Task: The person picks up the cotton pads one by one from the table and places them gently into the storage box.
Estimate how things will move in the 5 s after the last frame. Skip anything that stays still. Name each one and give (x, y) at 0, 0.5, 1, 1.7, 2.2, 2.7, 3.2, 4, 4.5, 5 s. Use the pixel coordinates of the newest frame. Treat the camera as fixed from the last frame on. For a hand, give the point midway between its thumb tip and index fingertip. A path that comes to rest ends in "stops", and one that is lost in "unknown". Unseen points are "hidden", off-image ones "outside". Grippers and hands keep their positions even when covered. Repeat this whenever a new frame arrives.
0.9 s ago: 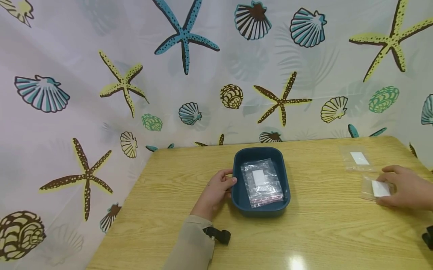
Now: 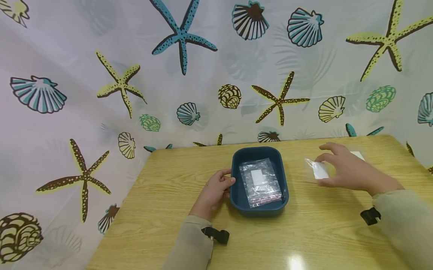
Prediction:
cotton pad in small clear bag: (317, 170) (291, 164) (266, 164) (259, 167) (259, 170) (260, 181) stops
cotton pad in small clear bag: (357, 154) (357, 154) (357, 154) (357, 154) (357, 154) (357, 154) (357, 154) (353, 156) (353, 162) (353, 166)
right hand: (294, 169) (272, 163) (251, 162) (245, 165) (244, 165) (254, 162) (280, 155) (329, 154) (328, 160) (331, 164)

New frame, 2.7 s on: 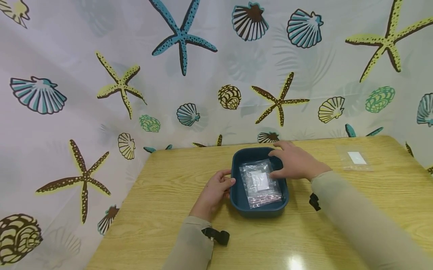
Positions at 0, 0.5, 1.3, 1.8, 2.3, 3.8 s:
cotton pad in small clear bag: (356, 157) (356, 157) (353, 156) (353, 162) (353, 167) (271, 164)
right hand: (254, 162) (280, 156) (329, 154) (328, 160) (330, 165) (255, 162)

